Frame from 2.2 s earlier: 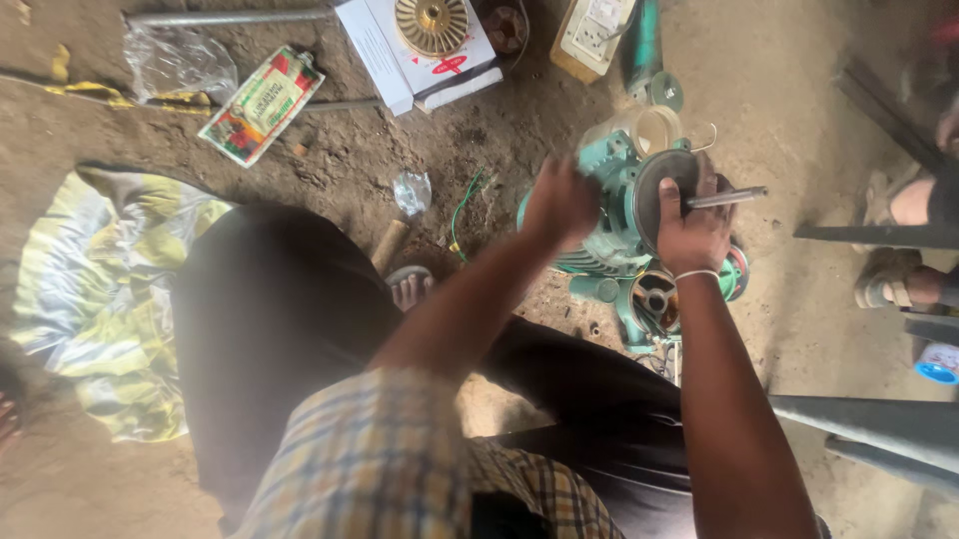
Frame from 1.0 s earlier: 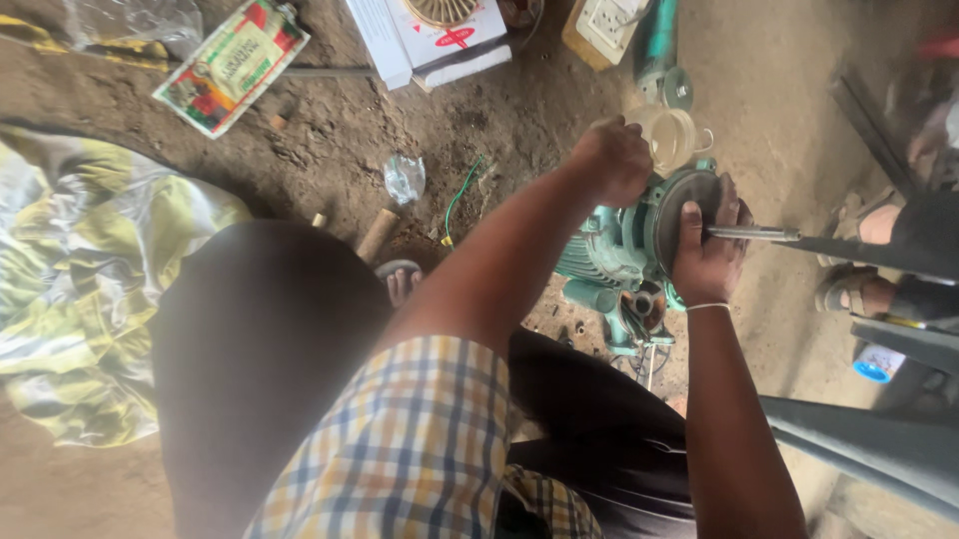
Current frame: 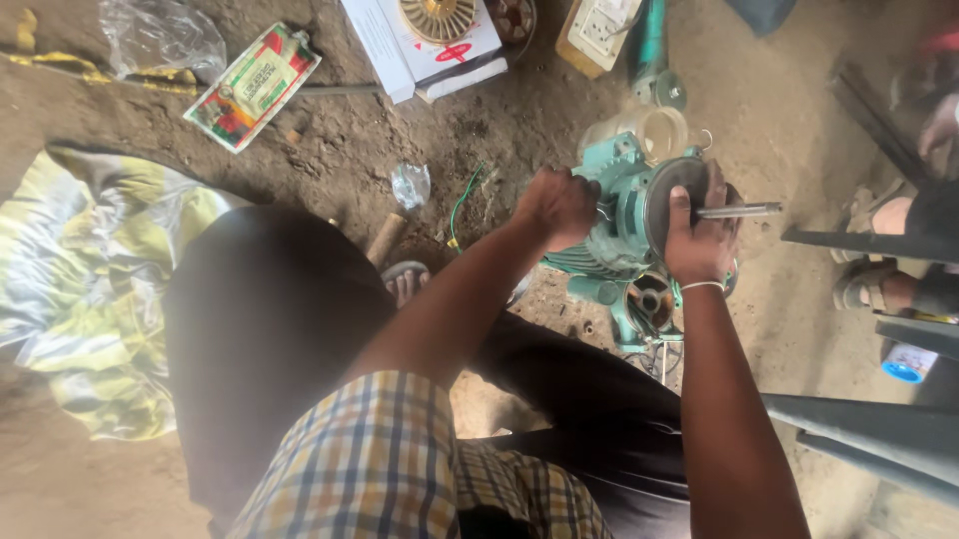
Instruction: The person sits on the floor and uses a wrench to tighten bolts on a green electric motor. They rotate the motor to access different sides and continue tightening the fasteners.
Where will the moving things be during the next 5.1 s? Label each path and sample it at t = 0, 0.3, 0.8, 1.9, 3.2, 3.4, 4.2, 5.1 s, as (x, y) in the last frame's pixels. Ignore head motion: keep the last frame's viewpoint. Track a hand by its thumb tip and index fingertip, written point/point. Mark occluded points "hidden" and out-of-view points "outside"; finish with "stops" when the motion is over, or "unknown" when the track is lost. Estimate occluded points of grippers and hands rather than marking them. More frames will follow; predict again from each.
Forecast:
small steel wrench: (596, 202) hidden hidden hidden hidden hidden (580, 214) (589, 178)
left hand: (595, 209)/(585, 201) (590, 210)/(586, 208) (589, 206)/(582, 203) (599, 216)/(588, 210) (620, 204)/(599, 199) (602, 207)/(601, 195) (598, 214)/(558, 218) (576, 180)/(582, 159)

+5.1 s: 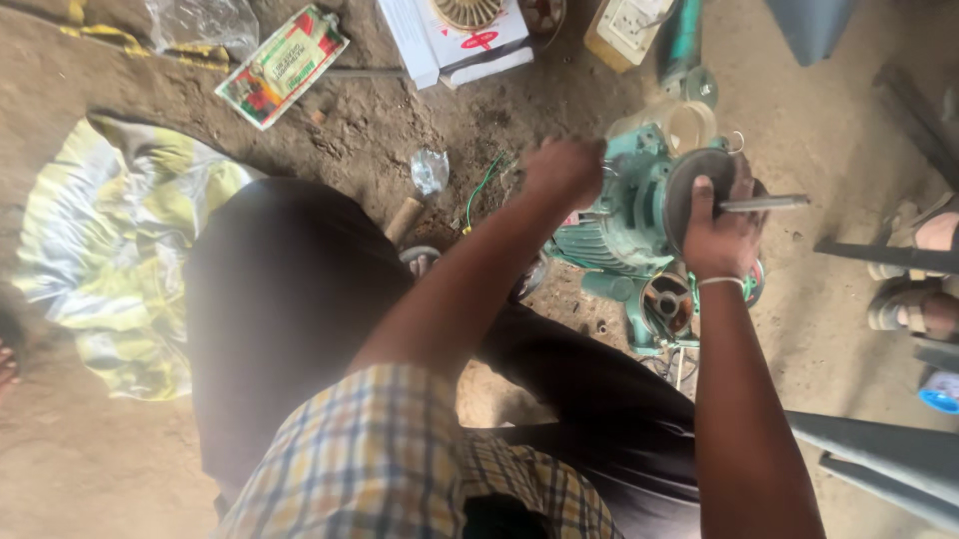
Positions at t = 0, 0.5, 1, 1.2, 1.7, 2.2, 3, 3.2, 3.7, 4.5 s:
green electric motor: (637, 210) (650, 221) (645, 212) (645, 211) (647, 199) (639, 194) (653, 225) (652, 219) (646, 207) (648, 200)
small steel wrench: (607, 169) (613, 188) (618, 205) (620, 212) (600, 213) (613, 226) hidden hidden hidden (585, 213)
left hand: (593, 170)/(601, 150) (628, 196)/(628, 193) (592, 219)/(622, 182) (611, 202)/(613, 192) (600, 218)/(580, 220) (623, 224)/(612, 230) (653, 182)/(658, 180) (645, 193)/(641, 192) (591, 216)/(602, 189) (586, 239)/(573, 240)
right hand: (698, 183)/(742, 154) (704, 189)/(746, 161) (645, 234)/(744, 175) (638, 224)/(741, 169) (629, 219)/(737, 166) (633, 220)/(740, 168) (658, 236)/(756, 178) (659, 233)/(756, 175) (641, 220)/(747, 172) (629, 222)/(730, 176)

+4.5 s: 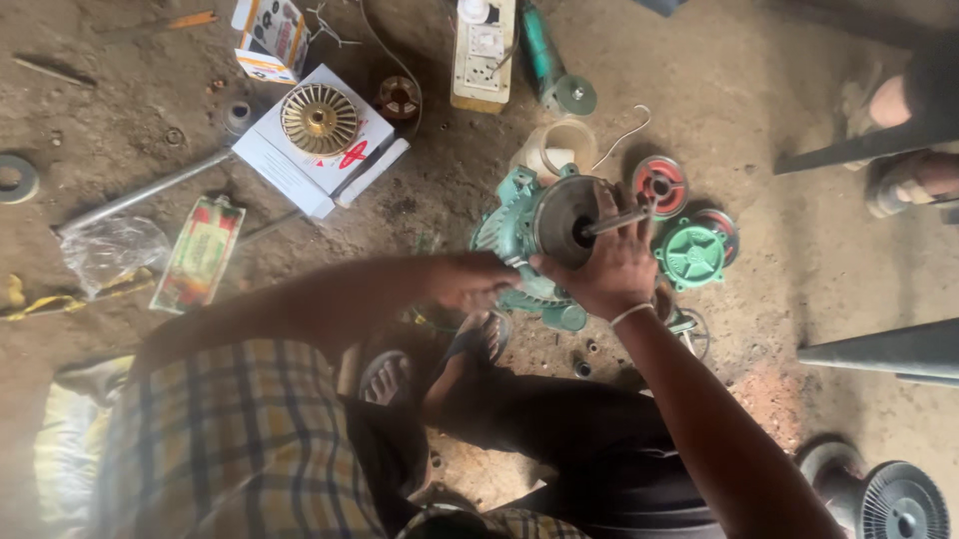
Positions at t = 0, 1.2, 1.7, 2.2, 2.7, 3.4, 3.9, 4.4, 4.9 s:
green electric motor: (542, 240) (537, 237) (549, 244) (555, 239) (551, 236) (544, 233) (535, 240) (553, 232) (566, 239)
small steel wrench: (506, 264) (468, 209) (482, 218) (496, 227) (512, 236) (510, 277) (536, 280) (501, 246) hidden
left hand: (519, 286)/(506, 294) (460, 206)/(457, 196) (527, 209)/(532, 204) (516, 279)/(539, 225) (508, 253)/(512, 221) (518, 295)/(504, 294) (555, 287)/(565, 308) (496, 260)/(495, 249) (531, 228)/(532, 215)
right hand: (534, 268)/(606, 184) (544, 241)/(609, 171) (560, 246)/(614, 172) (561, 258)/(620, 168) (547, 269)/(614, 175) (536, 279)/(605, 183) (538, 276)/(609, 183) (596, 216)/(628, 168) (608, 210)/(649, 178)

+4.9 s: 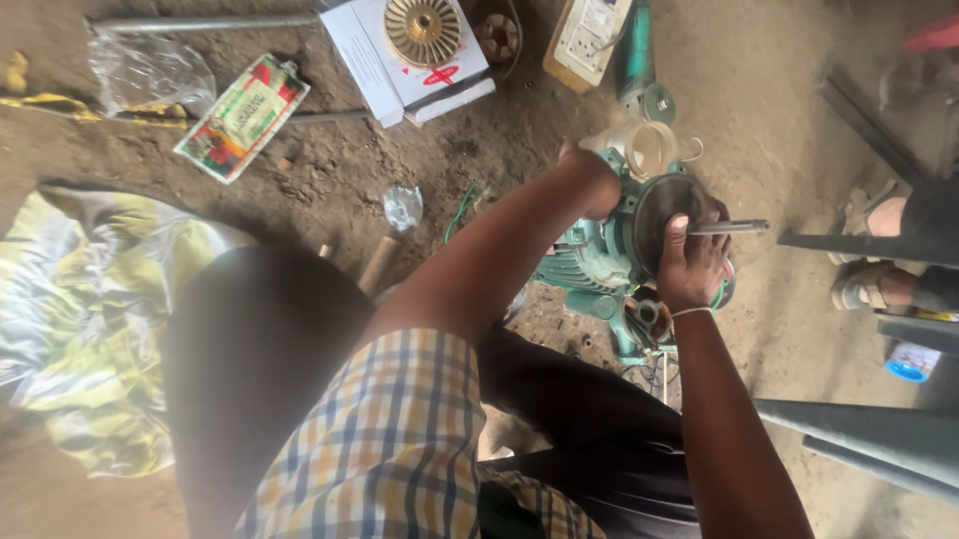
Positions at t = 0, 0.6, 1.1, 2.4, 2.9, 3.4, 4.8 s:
small steel wrench: hidden hidden (580, 230) (540, 266) (569, 228) (571, 220) hidden
left hand: (590, 214)/(591, 202) (568, 252)/(575, 219) (566, 240)/(571, 213) (564, 266)/(553, 263) (575, 232)/(556, 218) (568, 228)/(567, 214) (546, 226)/(565, 201)
right hand: (675, 221)/(712, 206) (618, 251)/(700, 188) (608, 242)/(695, 187) (622, 227)/(688, 185) (622, 227)/(690, 186) (622, 229)/(689, 188) (596, 228)/(702, 195)

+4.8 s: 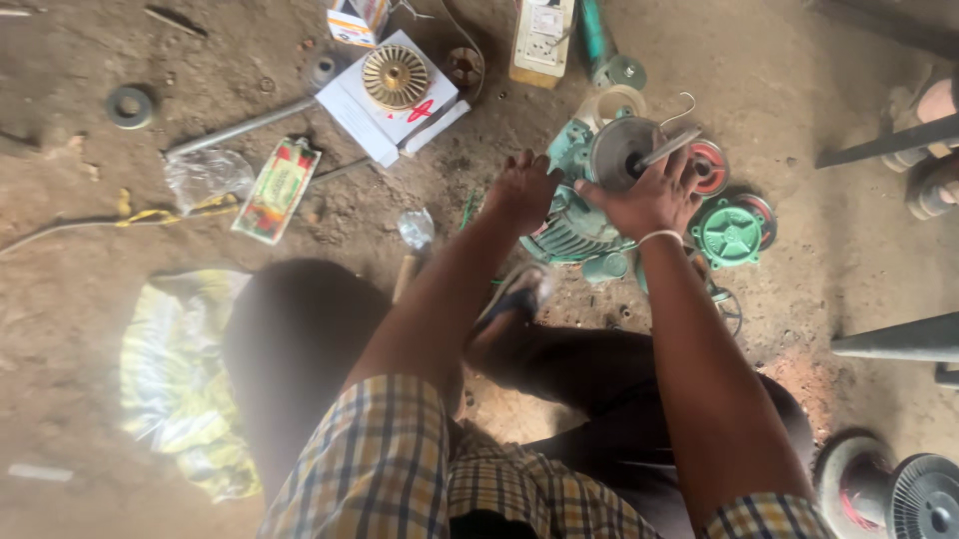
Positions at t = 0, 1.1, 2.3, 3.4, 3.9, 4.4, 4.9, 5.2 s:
green electric motor: (592, 198) (617, 198) stops
small steel wrench: hidden (518, 184) (507, 176) (516, 200) (510, 205) (504, 209) (518, 185) (513, 184)
left hand: (542, 207)/(554, 181) (629, 139)/(617, 122) (616, 155)/(599, 117) (614, 128)/(594, 130) stops
right hand: (579, 192)/(673, 132) (536, 151)/(533, 160) (487, 178)/(489, 163) (531, 168)/(533, 178) (526, 220)/(511, 220) (514, 216)/(501, 206) (542, 164)/(536, 158) (544, 171)/(538, 166)

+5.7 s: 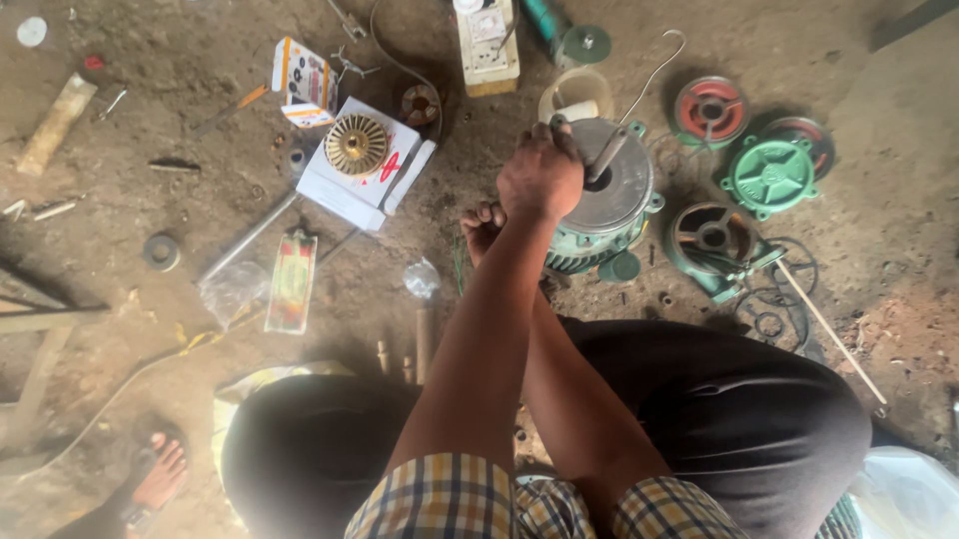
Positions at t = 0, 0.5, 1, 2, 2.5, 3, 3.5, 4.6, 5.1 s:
right hand: (515, 195)/(509, 211) (503, 202)/(500, 218) (506, 247)/(493, 243) (526, 267)/(509, 258) (500, 249)/(485, 240) (505, 197)/(493, 184) (493, 180)/(479, 186) (509, 192)/(507, 209) (513, 238)/(503, 239)

